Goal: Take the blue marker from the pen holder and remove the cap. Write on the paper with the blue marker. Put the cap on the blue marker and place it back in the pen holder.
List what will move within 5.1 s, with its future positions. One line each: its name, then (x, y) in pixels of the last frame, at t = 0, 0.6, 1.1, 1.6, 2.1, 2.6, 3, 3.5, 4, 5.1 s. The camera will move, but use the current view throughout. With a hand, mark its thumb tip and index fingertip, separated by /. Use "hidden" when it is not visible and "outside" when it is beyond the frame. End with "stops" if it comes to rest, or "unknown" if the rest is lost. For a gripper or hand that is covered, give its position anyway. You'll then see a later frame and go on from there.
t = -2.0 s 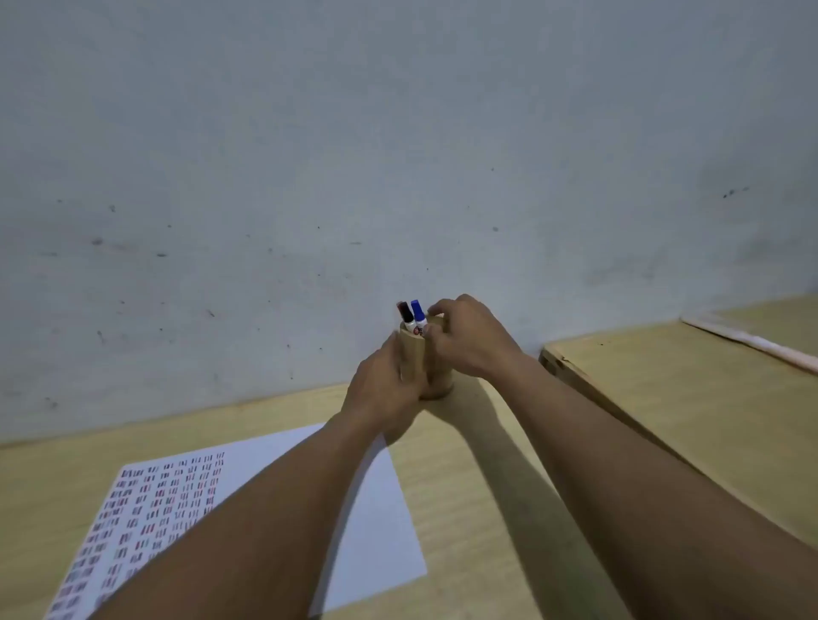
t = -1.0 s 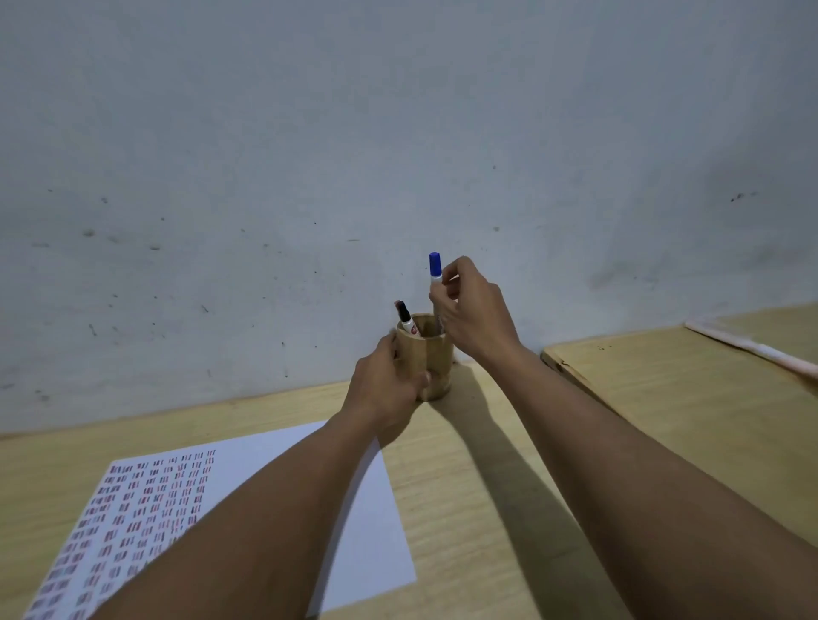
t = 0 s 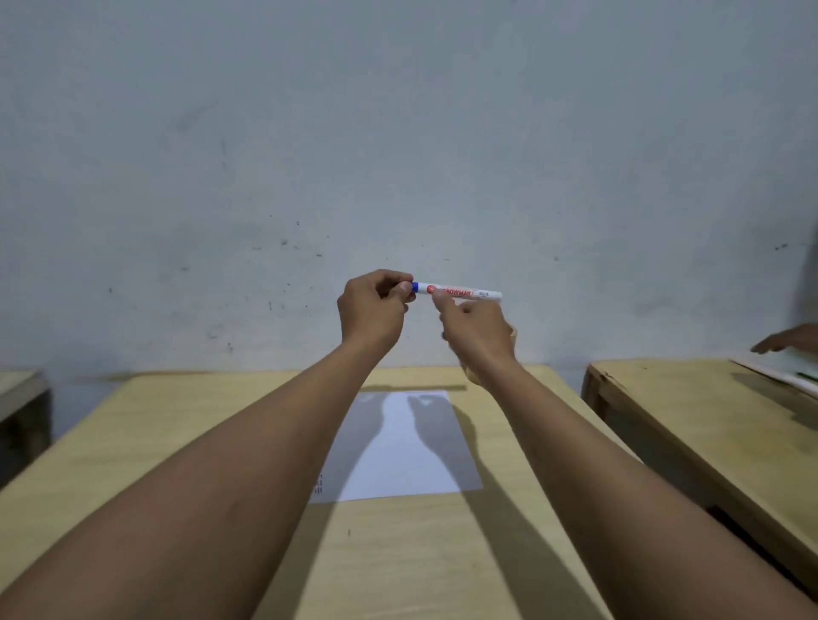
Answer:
blue marker: (456, 293) (409, 324) (371, 346) (359, 356) (363, 391) (358, 404) (358, 405) (367, 391) (357, 385) (391, 360)
blue marker cap: (410, 288) (347, 319) (265, 398) (249, 418) (244, 413) (244, 413) (244, 413) (244, 413) (250, 401) (347, 356)
left hand: (403, 286)/(413, 283) (337, 310)/(347, 320) (259, 385)/(265, 380) (236, 405)/(236, 386) (230, 442)/(238, 424) (234, 444)/(240, 419) (233, 444)/(239, 420) (227, 420)/(223, 394) (253, 404)/(258, 403) (339, 353)/(346, 352)
right hand: (442, 291)/(445, 324) (376, 317)/(372, 322) (342, 356)/(333, 361) (331, 370)/(326, 374) (339, 409)/(343, 417) (337, 422)/(344, 436) (337, 425)/(345, 438) (340, 403)/(346, 414) (341, 388)/(333, 399) (371, 348)/(373, 358)

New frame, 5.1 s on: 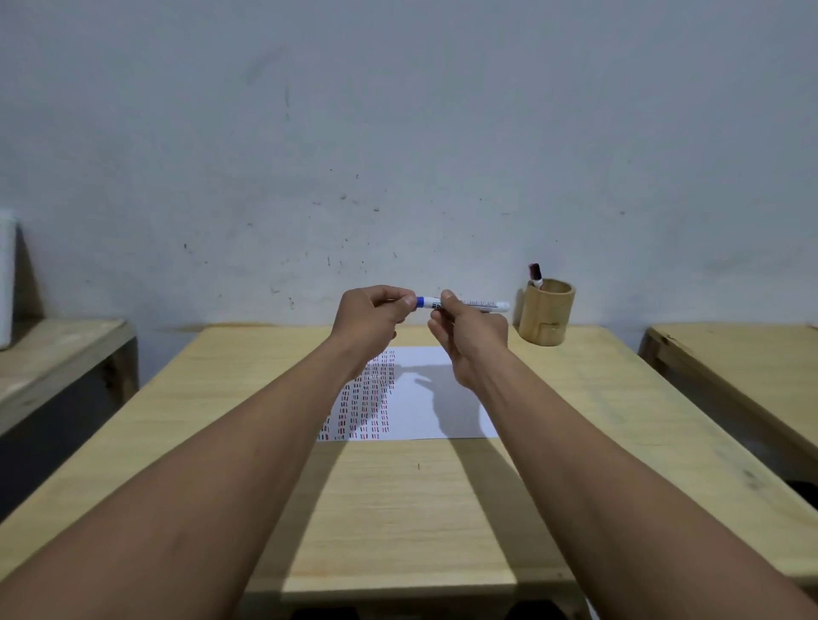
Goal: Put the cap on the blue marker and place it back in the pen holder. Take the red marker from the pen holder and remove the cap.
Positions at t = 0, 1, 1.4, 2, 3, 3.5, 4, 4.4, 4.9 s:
blue marker: (460, 306) (581, 245) (570, 261) (558, 284) stops
blue marker cap: (417, 302) (588, 206) (580, 232) (557, 265) stops
red marker: hidden hidden hidden hidden (541, 281) (556, 269) (570, 247) (521, 265) (488, 262)
red marker cap: (532, 271) (532, 271) (532, 271) (532, 271) (538, 268) (559, 248) (564, 211) (492, 252) (443, 256)
left hand: (411, 297)/(416, 297) (536, 292)/(519, 284) (564, 312)/(539, 291) (555, 318)/(539, 291) (560, 317)/(540, 290) (561, 317)/(539, 290) (526, 277)/(513, 257) (487, 250)/(490, 239) (435, 257)/(439, 256)
right hand: (440, 294)/(440, 306) (582, 237)/(578, 235) (575, 249)/(574, 251) (571, 275)/(567, 268) (554, 278)/(538, 276) (559, 257)/(558, 261) (566, 223)/(570, 221) (513, 257)/(505, 257) (464, 243)/(451, 275)

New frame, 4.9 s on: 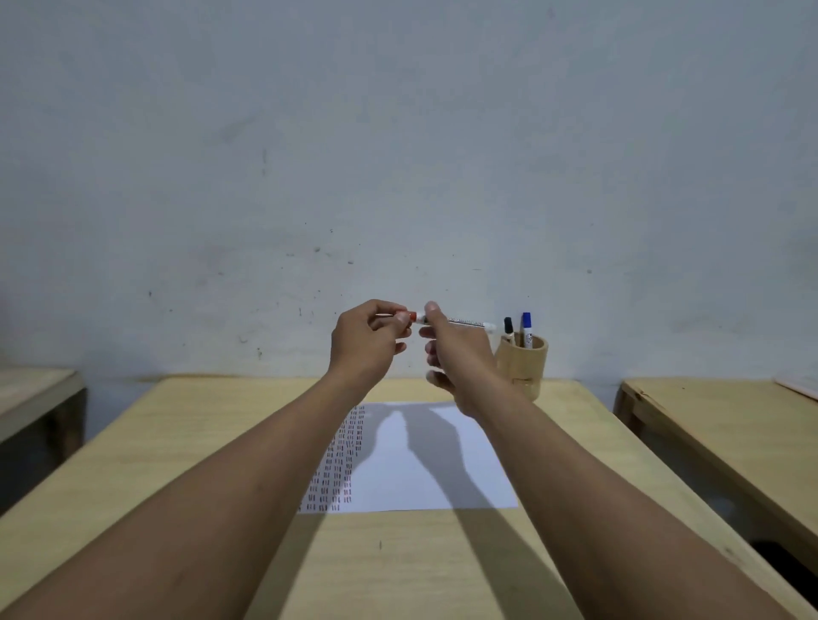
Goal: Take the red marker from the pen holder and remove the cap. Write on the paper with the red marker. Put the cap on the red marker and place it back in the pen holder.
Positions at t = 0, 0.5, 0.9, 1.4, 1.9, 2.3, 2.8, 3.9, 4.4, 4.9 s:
red marker: (454, 323) (395, 332) (369, 357) (364, 372) (383, 417) (380, 421) (380, 420) (388, 382) (423, 364) (444, 362)
red marker cap: (409, 317) (349, 328) (326, 356) (298, 389) (272, 421) (272, 421) (272, 421) (326, 381) (371, 365) (393, 359)
left hand: (401, 317)/(405, 317) (337, 327)/(346, 334) (273, 397)/(280, 393) (271, 414)/(264, 389) (258, 448)/(266, 426) (257, 451)/(264, 428) (257, 453)/(263, 435) (325, 379)/(329, 377) (365, 363)/(371, 363) (385, 355)/(393, 357)
right hand: (430, 305)/(417, 336) (377, 324)/(370, 332) (354, 355)/(349, 363) (354, 377)/(350, 389) (374, 424)/(378, 439) (369, 430)/(377, 444) (367, 431)/(377, 446) (378, 374)/(377, 380) (406, 354)/(406, 362) (421, 349)/(422, 360)

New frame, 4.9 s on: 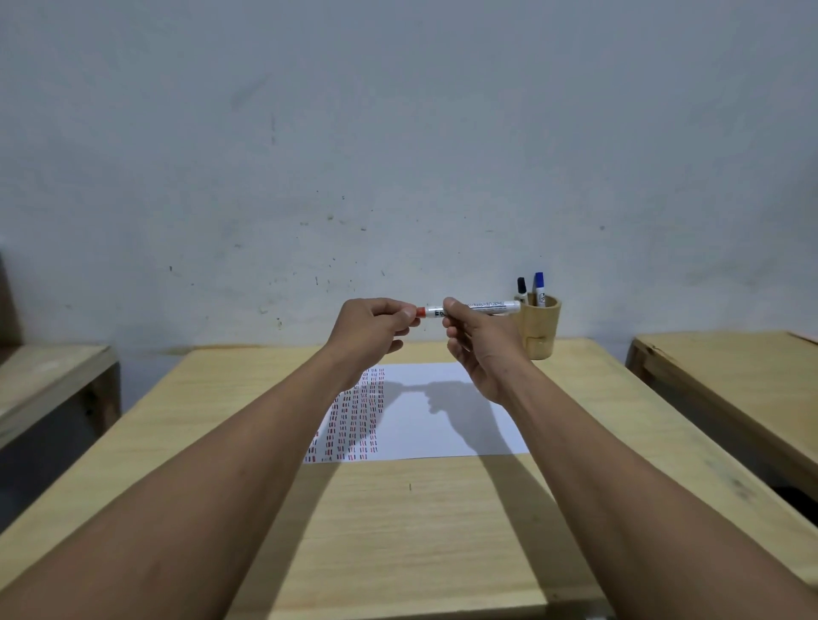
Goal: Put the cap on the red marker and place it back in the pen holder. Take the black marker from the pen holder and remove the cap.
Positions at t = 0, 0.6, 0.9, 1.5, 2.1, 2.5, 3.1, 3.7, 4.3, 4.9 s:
red marker: (470, 309) (478, 292) (520, 276) (560, 270) hidden hidden hidden (551, 298) stops
red marker cap: (418, 312) (449, 279) (506, 249) (571, 243) hidden hidden hidden (555, 283) stops
black marker: (523, 299) (523, 299) (523, 299) (523, 299) (523, 299) (527, 296) (530, 262) (460, 266) (435, 295) (410, 320)
black marker cap: (521, 285) (521, 285) (521, 285) (521, 285) (521, 285) (526, 281) (519, 238) (424, 263) (366, 297) hidden
left hand: (409, 310)/(416, 312) (442, 269)/(454, 275) (474, 265)/(485, 266) (548, 327)/(515, 300) (529, 341)/(527, 318) (519, 342)/(524, 324) (490, 288)/(481, 270) (417, 266)/(423, 260) (358, 286)/(364, 297) (293, 380)/(304, 365)
right hand: (443, 303)/(444, 314) (473, 302)/(468, 292) (516, 275)/(512, 286) (562, 262)/(564, 256) (545, 288)/(546, 286) (531, 294)/(527, 303) (521, 248)/(522, 255) (455, 268)/(456, 285) (401, 285)/(397, 293) (378, 329)/(375, 338)

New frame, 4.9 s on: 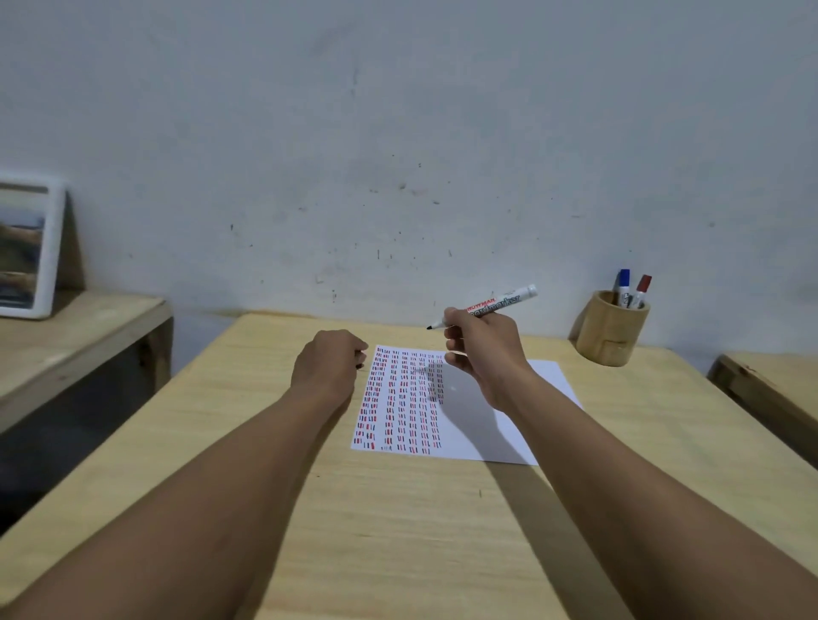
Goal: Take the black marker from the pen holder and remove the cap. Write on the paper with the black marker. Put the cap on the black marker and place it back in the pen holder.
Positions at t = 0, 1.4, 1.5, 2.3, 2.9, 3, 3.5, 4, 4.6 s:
black marker: (484, 307) (481, 363) (481, 363) (494, 343) (498, 323) (509, 314) (549, 298) (564, 290) (616, 270)
black marker cap: hidden (356, 355) (356, 355) (357, 354) (418, 318) (430, 309) (484, 293) (503, 287) (601, 241)
left hand: (346, 357)/(357, 342) (348, 384)/(345, 359) (348, 384)/(345, 359) (365, 355)/(365, 328) (414, 308)/(420, 307) (426, 300)/(429, 300) (480, 283)/(479, 286) (500, 278)/(501, 284) (565, 237)/(575, 251)
right hand: (447, 313)/(444, 323) (457, 378)/(466, 396) (456, 378)/(465, 396) (459, 343)/(469, 358) (470, 320)/(466, 326) (480, 308)/(477, 315) (521, 289)/(515, 297) (534, 284)/(531, 291) (615, 276)/(607, 275)

